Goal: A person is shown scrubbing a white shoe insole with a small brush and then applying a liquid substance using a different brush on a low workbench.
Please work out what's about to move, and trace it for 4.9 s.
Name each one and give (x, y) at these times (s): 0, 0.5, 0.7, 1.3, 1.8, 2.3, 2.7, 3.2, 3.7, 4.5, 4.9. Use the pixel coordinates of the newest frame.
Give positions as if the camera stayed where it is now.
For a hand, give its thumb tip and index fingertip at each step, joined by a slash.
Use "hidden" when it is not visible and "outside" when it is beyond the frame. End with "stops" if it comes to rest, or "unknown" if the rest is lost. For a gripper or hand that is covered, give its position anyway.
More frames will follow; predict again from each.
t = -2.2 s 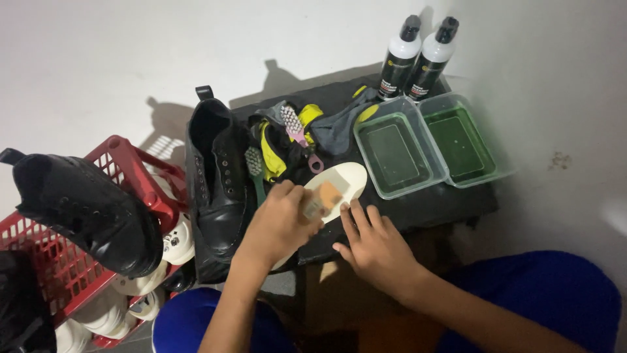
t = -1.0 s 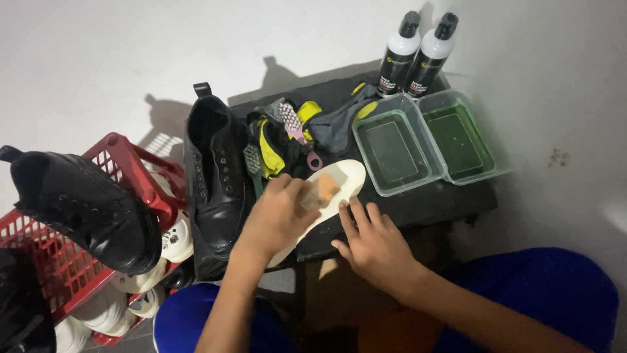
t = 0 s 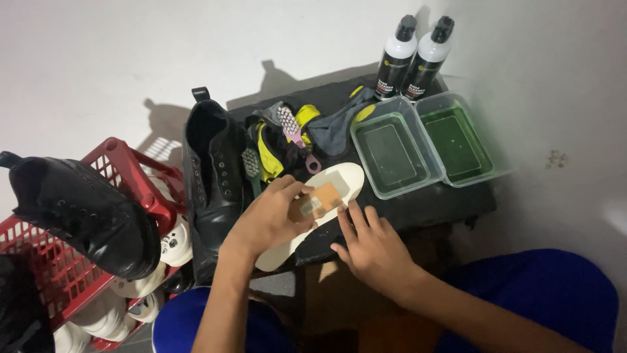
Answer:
wooden scrub brush: (313, 204) (314, 188) (331, 190) (340, 190) (332, 186) (339, 189) (338, 184) (337, 181) (338, 182) (334, 179) (340, 182)
left hand: (309, 225)/(310, 193) (317, 203)/(306, 176) (328, 205)/(322, 179) (329, 204)/(325, 180) (323, 204)/(319, 178) (331, 206)/(328, 180) (327, 200)/(335, 175) (327, 197)/(331, 178) (328, 199)/(333, 176) (331, 193)/(334, 167) (336, 199)/(342, 171)

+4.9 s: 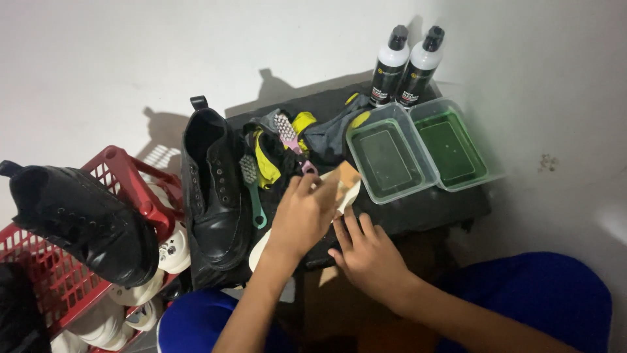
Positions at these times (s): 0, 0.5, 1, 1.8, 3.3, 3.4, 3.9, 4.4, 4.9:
wooden scrub brush: (336, 187) (324, 183) (332, 199) (316, 196) (312, 194) (323, 198) (314, 185) (336, 200) (322, 182)
left hand: (332, 204)/(338, 176) (319, 198)/(327, 175) (320, 214)/(328, 193) (307, 215)/(311, 193) (305, 218)/(307, 194) (313, 222)/(318, 196) (310, 209)/(311, 181) (319, 222)/(330, 193) (317, 205)/(318, 176)

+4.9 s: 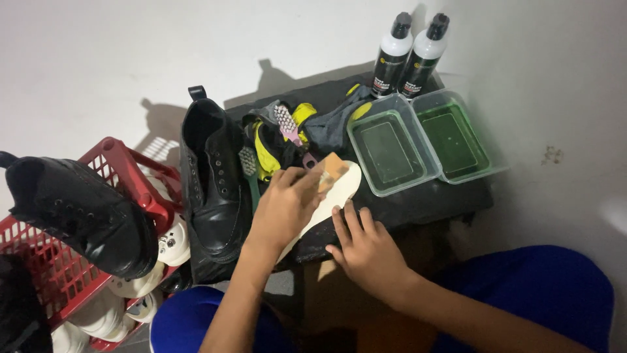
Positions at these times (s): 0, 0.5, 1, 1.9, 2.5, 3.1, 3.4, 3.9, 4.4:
wooden scrub brush: (323, 176) (341, 187) (330, 174) (339, 188) (339, 189) (327, 189) (323, 193) (320, 202) (309, 199)
left hand: (318, 198)/(320, 170) (330, 206)/(333, 186) (324, 191)/(327, 164) (328, 212)/(337, 177) (323, 213)/(334, 181) (315, 209)/(321, 180) (311, 218)/(317, 184) (313, 234)/(316, 204) (288, 218)/(290, 187)
right hand: (330, 245)/(337, 207) (330, 246)/(337, 208) (330, 244)/(337, 208) (329, 245)/(337, 211) (329, 246)/(337, 212) (327, 246)/(335, 209) (329, 249)/(334, 212) (330, 227)/(323, 198) (327, 217)/(326, 200)

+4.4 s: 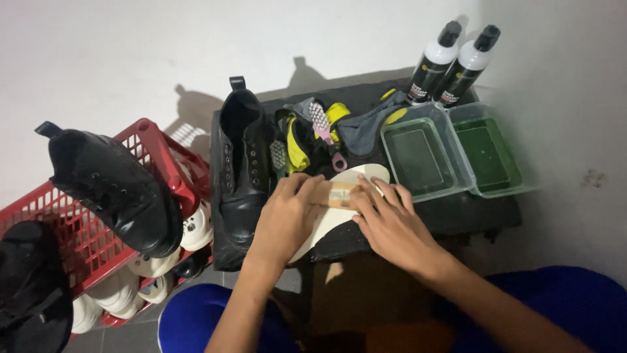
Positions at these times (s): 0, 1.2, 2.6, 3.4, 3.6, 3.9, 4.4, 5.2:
wooden scrub brush: (338, 195) (342, 211) (334, 229) (361, 203) (365, 199) (366, 202) (358, 203) (342, 216)
white shoe insole: (331, 211) (331, 211) (331, 211) (331, 211) (335, 208) (328, 206) (328, 173) (328, 172)
left hand: (315, 212)/(321, 181) (309, 218)/(312, 176) (334, 172)/(315, 193) (333, 226)/(315, 192) (340, 222)/(315, 191) (335, 195)/(327, 191) (321, 181)/(298, 152) (318, 185)/(299, 151)
right hand: (355, 215)/(355, 198) (350, 241)/(342, 214) (343, 249)/(329, 224) (362, 236)/(363, 214) (367, 232)/(369, 205) (357, 234)/(373, 199) (363, 232)/(372, 198) (357, 244)/(362, 224)

